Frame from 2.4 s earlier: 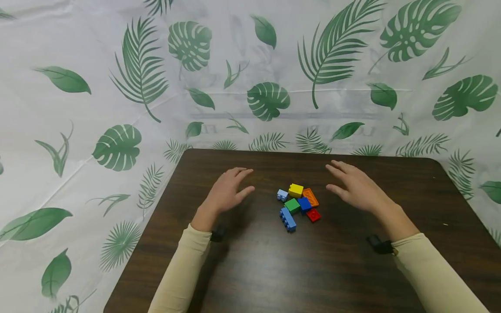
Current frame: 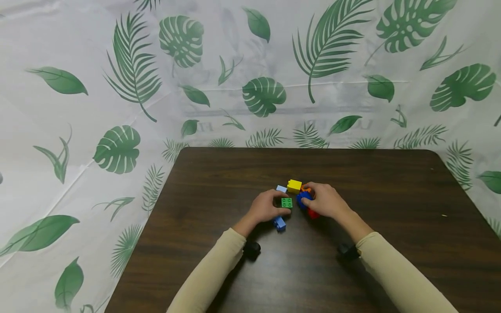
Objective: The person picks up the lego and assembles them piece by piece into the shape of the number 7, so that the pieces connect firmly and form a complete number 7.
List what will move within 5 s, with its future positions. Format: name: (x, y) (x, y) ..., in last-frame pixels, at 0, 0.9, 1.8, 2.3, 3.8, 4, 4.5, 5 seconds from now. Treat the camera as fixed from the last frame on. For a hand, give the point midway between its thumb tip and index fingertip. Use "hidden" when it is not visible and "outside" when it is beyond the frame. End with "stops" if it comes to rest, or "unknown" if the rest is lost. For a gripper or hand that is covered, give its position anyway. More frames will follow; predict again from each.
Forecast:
dark blue square brick: (304, 200) (286, 196) stops
right hand: (304, 194) (289, 196) (291, 196) (291, 198) (290, 197) (290, 198) (290, 198) (294, 194)

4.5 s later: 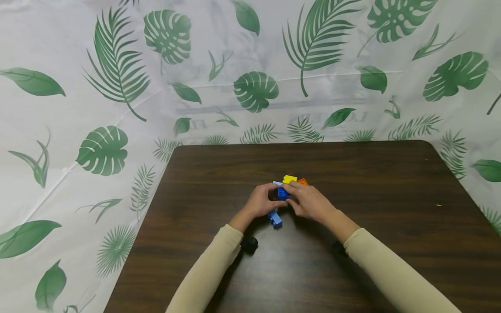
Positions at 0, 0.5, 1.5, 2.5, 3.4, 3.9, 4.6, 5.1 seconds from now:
yellow square brick: (290, 179) (290, 179) (294, 182) (298, 173) (285, 186) stops
left hand: (289, 196) (288, 198) (287, 193) (287, 194) (288, 195) (288, 195) (285, 185) (284, 185)
right hand: (286, 194) (290, 190) (294, 182) (299, 172) (287, 186) (286, 187) (286, 187) (293, 184)

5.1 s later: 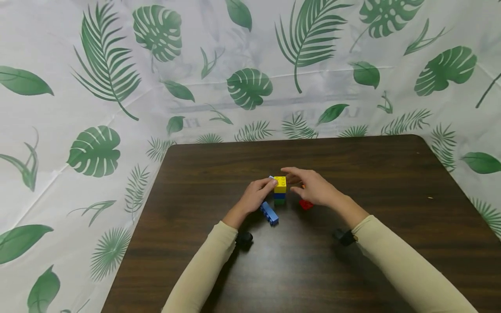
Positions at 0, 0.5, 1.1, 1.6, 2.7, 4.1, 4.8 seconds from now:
orange flat rectangular brick: hidden (308, 186) (309, 182) (293, 168) (273, 179) stops
right hand: (289, 180) (312, 185) (313, 183) (300, 171) (281, 184) (284, 181) (306, 208)

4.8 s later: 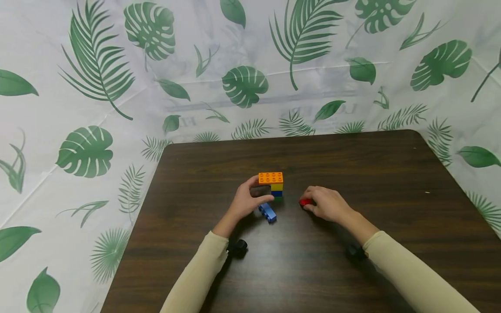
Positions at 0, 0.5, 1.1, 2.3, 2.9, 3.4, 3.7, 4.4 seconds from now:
red flat square brick: (305, 203) (280, 211) (263, 211) (253, 180) (253, 178) (252, 179) (254, 182) hidden
long blue brick: (268, 212) (268, 212) (268, 212) (277, 216) (274, 204) (264, 167) (259, 171) (259, 174)
left hand: (272, 186) (260, 203) (265, 211) (254, 175) (253, 175) (254, 174) (251, 171) (255, 173)
right hand: (304, 206) (280, 212) (267, 210) (279, 217) (276, 208) (268, 171) (263, 173) (266, 167)

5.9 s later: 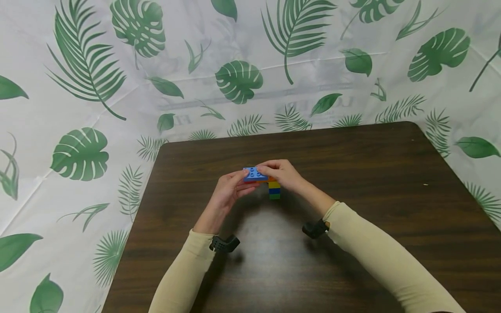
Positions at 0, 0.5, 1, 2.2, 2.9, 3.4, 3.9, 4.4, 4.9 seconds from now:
small pale blue brick: hidden hidden hidden (289, 177) (290, 166) (281, 169) (275, 174) stops
right hand: (260, 168) (261, 168) (275, 170) (289, 173) (289, 166) (280, 169) (274, 175) stops

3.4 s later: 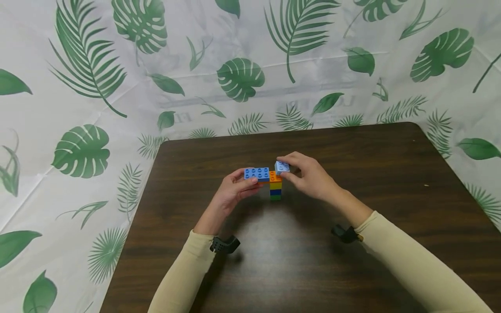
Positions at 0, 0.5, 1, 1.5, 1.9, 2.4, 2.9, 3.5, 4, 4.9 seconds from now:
green square brick: (276, 197) (276, 197) (276, 197) (276, 197) (276, 197) (276, 197) (277, 198) (290, 208) (294, 212) (297, 213)
dark blue square brick: (276, 192) (276, 192) (276, 192) (276, 192) (276, 192) (276, 192) (277, 193) (287, 196) (291, 197) (293, 199)
yellow square brick: (276, 186) (276, 186) (276, 186) (276, 186) (276, 186) (276, 186) (276, 187) (286, 184) (289, 184) (289, 187)
red flat square brick: hidden hidden hidden hidden hidden (254, 183) (255, 182) (261, 179) (265, 178) (267, 184)
long blue brick: (257, 174) (257, 174) (257, 173) (257, 174) (258, 174) (257, 175) (258, 173) (266, 171) (270, 172) (271, 179)
left hand: (257, 174) (257, 174) (257, 174) (258, 174) (257, 175) (249, 176) (249, 177) (257, 175) (260, 176) (264, 184)
right hand: (281, 168) (275, 174) (275, 173) (275, 174) (276, 175) (277, 176) (281, 176) (290, 173) (293, 173) (294, 181)

